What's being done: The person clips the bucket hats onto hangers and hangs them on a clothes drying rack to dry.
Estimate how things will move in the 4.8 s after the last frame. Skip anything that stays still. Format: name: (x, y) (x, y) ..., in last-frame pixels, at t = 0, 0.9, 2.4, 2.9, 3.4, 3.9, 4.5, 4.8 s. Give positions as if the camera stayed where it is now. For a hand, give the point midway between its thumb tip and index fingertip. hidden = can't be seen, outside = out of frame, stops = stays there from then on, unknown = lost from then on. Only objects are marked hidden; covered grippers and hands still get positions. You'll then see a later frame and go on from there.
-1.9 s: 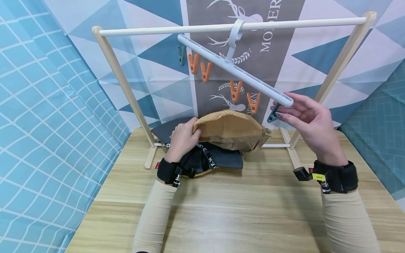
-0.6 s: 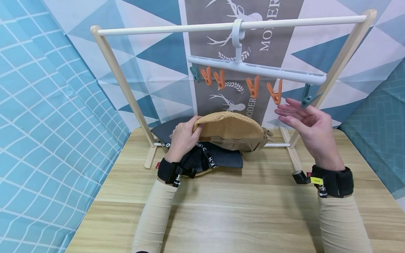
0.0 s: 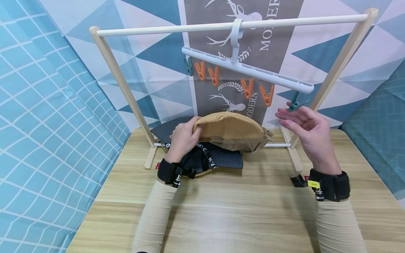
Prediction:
wooden drying rack with white rails: (232, 26) (232, 26) (235, 25) (236, 25) (239, 27) stops
right hand: (283, 117) (323, 101) (310, 98) (312, 100) (316, 106) (319, 110) (316, 109) (333, 102)

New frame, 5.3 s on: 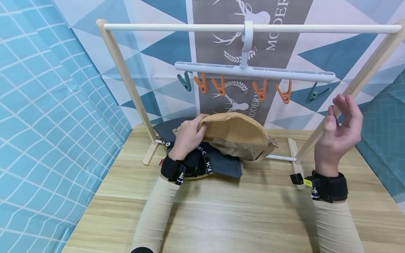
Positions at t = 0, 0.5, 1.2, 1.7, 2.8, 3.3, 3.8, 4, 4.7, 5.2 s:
tan bucket hat: (235, 136) (236, 136) (236, 136) (237, 136) (239, 138) (241, 142) (243, 142) stops
pale blue clip hanger: (244, 71) (244, 71) (245, 71) (229, 70) (205, 68) (203, 68) (205, 67) (205, 67) (200, 66) (201, 67)
left hand: (207, 119) (206, 119) (207, 119) (207, 117) (210, 119) (214, 122) (213, 122) (213, 122) (213, 121) (214, 124)
right hand: (338, 104) (317, 92) (320, 92) (296, 100) (250, 113) (242, 118) (240, 120) (239, 120) (244, 121) (250, 118)

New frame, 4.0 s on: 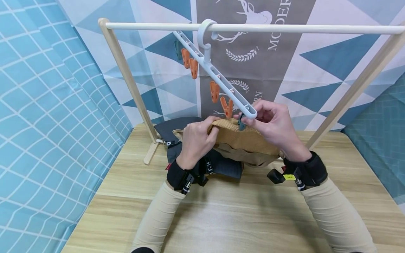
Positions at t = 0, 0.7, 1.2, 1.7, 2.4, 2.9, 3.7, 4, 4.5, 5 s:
tan bucket hat: (244, 143) (245, 141) (247, 142) (249, 143) stops
left hand: (214, 121) (214, 120) (216, 123) (227, 123) (235, 122) (234, 119) (233, 122) (232, 123) stops
right hand: (241, 119) (246, 121) (251, 118) (255, 115) (253, 117) (255, 109) (247, 111) (245, 111) (243, 113) (243, 114)

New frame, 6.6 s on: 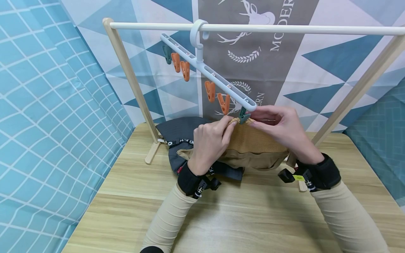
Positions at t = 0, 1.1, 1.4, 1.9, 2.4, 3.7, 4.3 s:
tan bucket hat: (252, 145) (252, 143) (252, 141) (253, 139) (254, 139) (253, 138) (255, 129)
left hand: (231, 122) (232, 122) (225, 124) (215, 142) (215, 143) (217, 143) (227, 140)
right hand: (248, 118) (264, 122) (267, 119) (271, 116) (267, 113) (255, 94) (259, 80)

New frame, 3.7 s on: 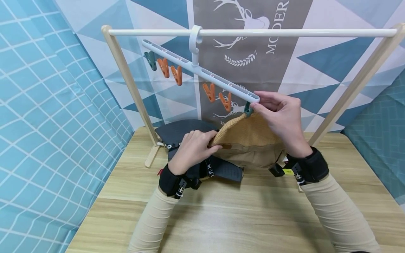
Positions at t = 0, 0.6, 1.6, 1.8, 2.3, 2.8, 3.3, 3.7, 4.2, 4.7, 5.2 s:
tan bucket hat: (250, 140) (252, 131) (250, 120) (250, 120) (253, 120) (264, 127) (287, 131) (285, 130) (281, 136) (270, 138) (268, 138)
pale blue clip hanger: (196, 69) (192, 70) (189, 70) (189, 70) (193, 71) (213, 73) (240, 74) (239, 74) (239, 76) (236, 74) (234, 73)
left hand: (215, 145) (225, 142) (231, 144) (233, 147) (236, 146) (237, 144) (234, 142) stops
right hand: (251, 97) (255, 83) (254, 70) (255, 69) (260, 69) (283, 68) (317, 63) (317, 65) (309, 74) (294, 85) (289, 88)

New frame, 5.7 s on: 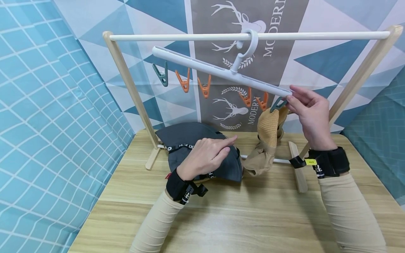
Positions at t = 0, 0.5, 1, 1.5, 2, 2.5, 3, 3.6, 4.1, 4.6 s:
dark gray bucket hat with lettered strap: (192, 141) (192, 141) (192, 141) (192, 141) (192, 141) (192, 141) (192, 141) (202, 150) stops
left hand: (230, 143) (230, 143) (230, 143) (224, 139) (191, 126) (183, 130) (181, 133) (181, 135) stops
right hand: (288, 90) (295, 99) (287, 113) (284, 114) (282, 115) stops

